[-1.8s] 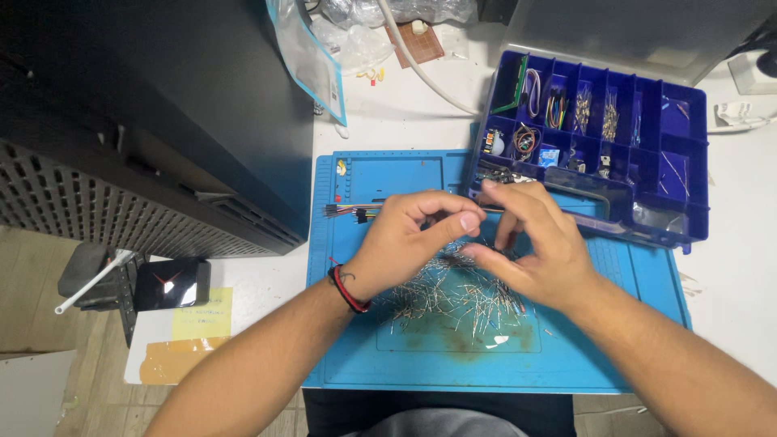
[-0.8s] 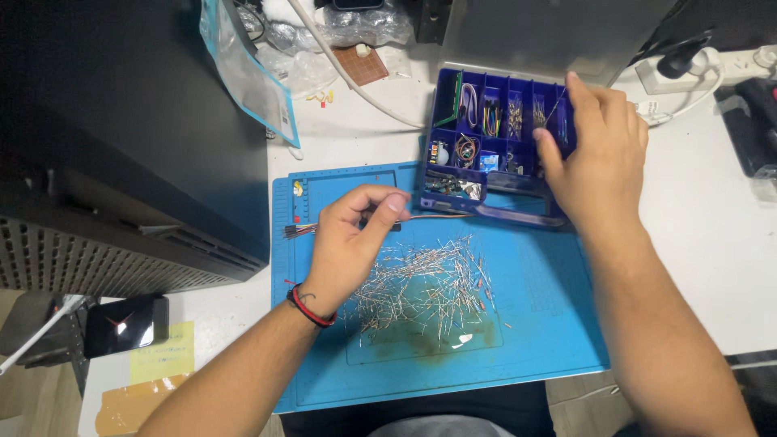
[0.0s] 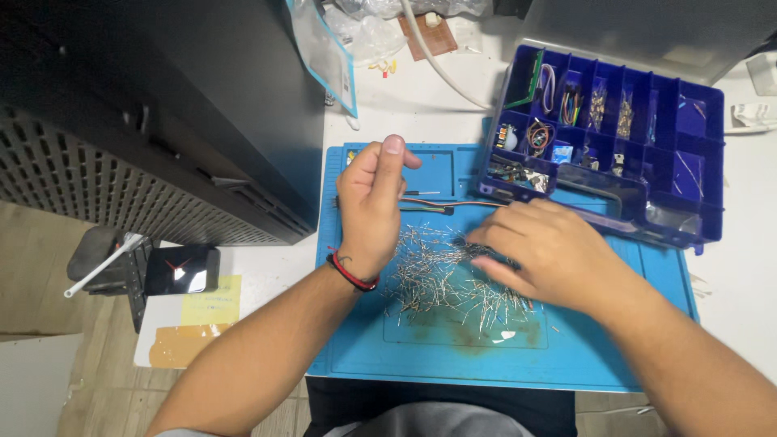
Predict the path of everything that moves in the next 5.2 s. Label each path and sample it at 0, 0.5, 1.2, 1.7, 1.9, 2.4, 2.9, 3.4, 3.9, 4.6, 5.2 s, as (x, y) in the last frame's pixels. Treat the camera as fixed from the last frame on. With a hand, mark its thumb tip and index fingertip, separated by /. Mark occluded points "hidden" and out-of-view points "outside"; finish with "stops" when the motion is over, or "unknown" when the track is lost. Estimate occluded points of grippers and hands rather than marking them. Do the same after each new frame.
small resistor with wire leads: hidden hidden (495, 216) (497, 214) (497, 217) (499, 228) (502, 226) (499, 234) (499, 233) (498, 236) (498, 219)
left hand: (390, 140)/(420, 166) (396, 143)/(422, 169) (492, 225)/(504, 207) (490, 215)/(501, 208) (491, 215)/(503, 207) (493, 230)/(504, 222) (494, 227)/(504, 221) (496, 240)/(505, 238) (496, 240)/(501, 241) (495, 239)/(503, 234) (493, 226)/(493, 205)
right hand: (472, 260)/(478, 244) (468, 252)/(476, 252) (504, 219)/(506, 216) (500, 216)/(508, 215) (500, 218)/(506, 217) (502, 228)/(503, 231) (511, 227)/(508, 225) (515, 233)/(505, 234) (516, 233)/(507, 240) (502, 238)/(499, 238) (498, 229)/(503, 217)

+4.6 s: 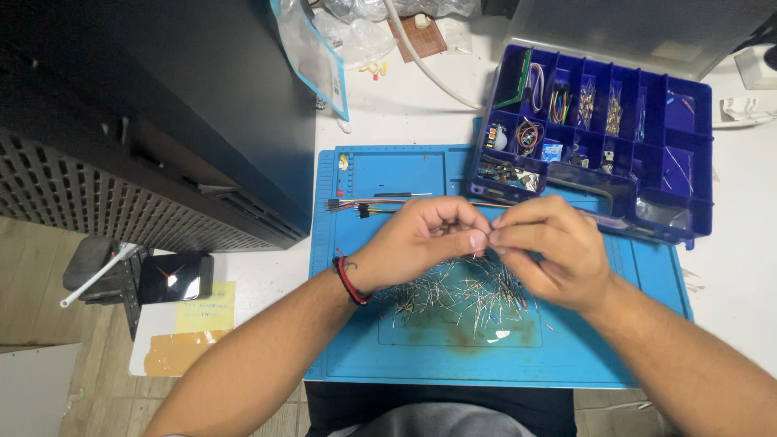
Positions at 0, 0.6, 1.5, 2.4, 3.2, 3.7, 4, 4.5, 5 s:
small resistor with wire leads: (488, 237) (487, 220) (490, 221) (494, 226) (493, 223) (494, 228) (494, 220) stops
left hand: (485, 240)/(493, 235) (483, 228)/(482, 206) (489, 233)/(491, 215) (482, 225)/(495, 223) (479, 223)/(495, 219) (485, 230)/(498, 224) (480, 221)/(489, 215) (479, 224)/(489, 210) (477, 224)/(483, 215)
right hand: (492, 239)/(489, 239) (488, 230)/(492, 218) (500, 214)/(502, 209) (502, 219)/(501, 217) (494, 222)/(495, 221) (495, 223)/(494, 225) (502, 222)/(508, 221) (498, 218)/(503, 220) (497, 215)/(496, 216)

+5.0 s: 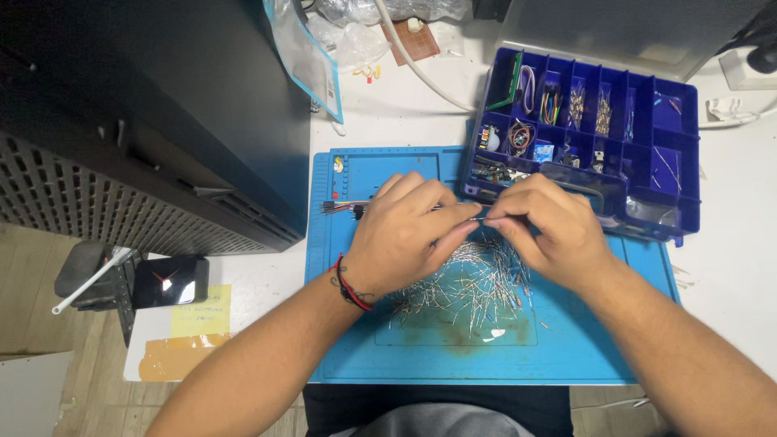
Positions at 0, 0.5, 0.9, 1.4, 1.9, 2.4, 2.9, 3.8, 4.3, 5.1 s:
small resistor with wire leads: (481, 218) (478, 218) (510, 186) hidden hidden hidden hidden hidden hidden hidden
small resistor with wire leads: hidden hidden hidden hidden hidden hidden hidden (479, 217) (468, 206) (488, 222)
left hand: (470, 223)/(475, 213) (466, 217)/(472, 216) (465, 213)/(474, 166) (462, 208)/(465, 165) (435, 195)/(452, 152) (442, 191)/(438, 145) (467, 227)/(463, 209) (468, 213)/(475, 208) (449, 198)/(449, 193) (482, 227)/(488, 220)
right hand: (489, 214)/(488, 215) (487, 213)/(487, 216) (520, 184)/(521, 185) (643, 104)/(646, 105) (615, 119)/(611, 93) (458, 269)/(453, 243) (470, 240)/(472, 237) (481, 225)/(488, 210) (475, 235)/(475, 210) (487, 220)/(494, 221)

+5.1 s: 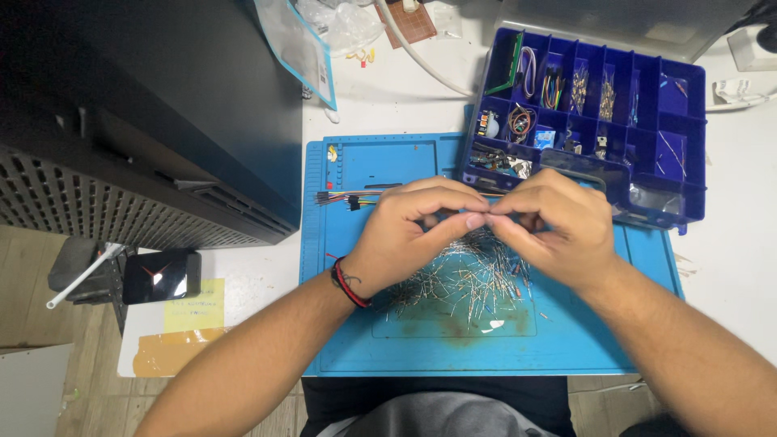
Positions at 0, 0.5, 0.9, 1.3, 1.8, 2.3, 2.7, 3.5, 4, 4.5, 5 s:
small resistor with wire leads: (487, 212) (485, 213) (482, 213) (482, 212) (482, 215) (481, 209) (478, 210) (455, 185) (458, 187) stops
left hand: (481, 218)/(487, 211) (475, 215)/(483, 205) (478, 221)/(477, 206) (475, 214)/(473, 206) (473, 216)/(486, 212) (475, 215)/(481, 198) (467, 210)/(474, 206) (448, 184)/(450, 181) (450, 189)/(452, 186) (453, 193)/(455, 190) (453, 195)/(455, 191)
right hand: (486, 210)/(494, 212) (489, 207)/(489, 209) (489, 204)/(490, 206) (487, 205)/(489, 205) (492, 205)/(491, 208) (492, 201)/(492, 203) (487, 198)/(486, 203) (471, 266)/(465, 236) (477, 255)/(470, 239) (477, 249)/(479, 241) (475, 247)/(478, 237)

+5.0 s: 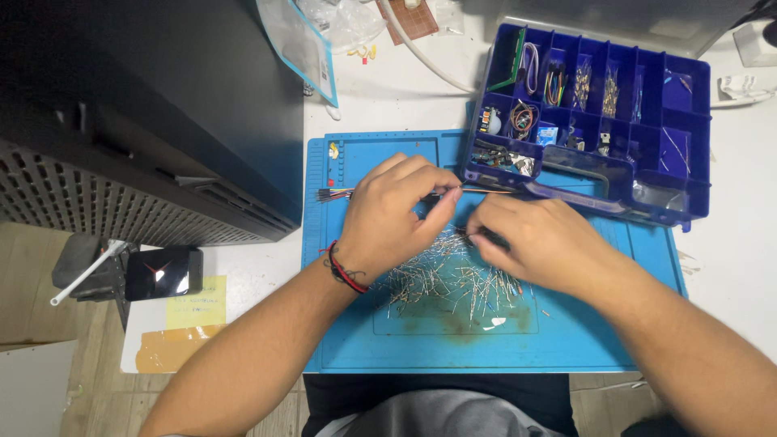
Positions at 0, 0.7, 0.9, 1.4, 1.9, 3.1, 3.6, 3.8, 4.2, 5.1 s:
small resistor with wire leads: hidden (478, 202) (477, 204) (478, 205) (477, 201) (480, 204) (478, 204) (480, 203) (478, 196) (632, 82)
left hand: (454, 191)/(456, 187) (467, 207)/(470, 206) (469, 207)/(470, 205) (468, 207)/(470, 205) (465, 203)/(464, 203) (470, 208)/(473, 203) (460, 208)/(473, 199) (461, 207)/(474, 200) (456, 205)/(471, 199) (429, 191)/(461, 178)
right hand: (477, 243)/(479, 234) (492, 204)/(492, 198) (489, 201)/(490, 199) (487, 200)/(487, 200) (486, 200)/(488, 198) (486, 202)/(489, 199) (488, 201)/(487, 200) (486, 201)/(487, 195) (489, 195)/(491, 193) (646, 92)/(653, 102)

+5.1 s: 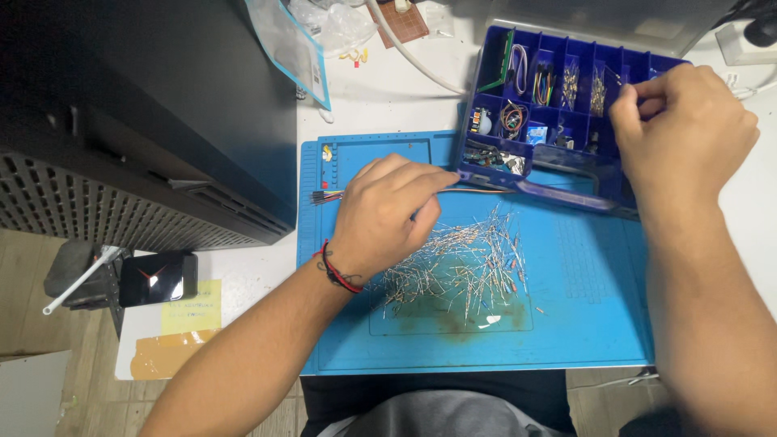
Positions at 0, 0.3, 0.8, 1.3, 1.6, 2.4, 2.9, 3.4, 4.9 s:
left hand: (423, 191)/(454, 178) (426, 192)/(453, 177) (399, 204)/(429, 211) (404, 219)/(416, 222) (401, 226)/(407, 227) (445, 218)/(447, 216) (464, 210)/(474, 203) (464, 214)/(470, 208) (453, 205)/(453, 202)
right hand: (634, 92)/(641, 101) (615, 92)/(655, 71) (487, 201)/(499, 190) (463, 230)/(471, 225) (461, 229)/(472, 227) (466, 239)/(474, 218) (476, 218)/(479, 214) (477, 214)/(475, 209) (471, 208)/(478, 199)

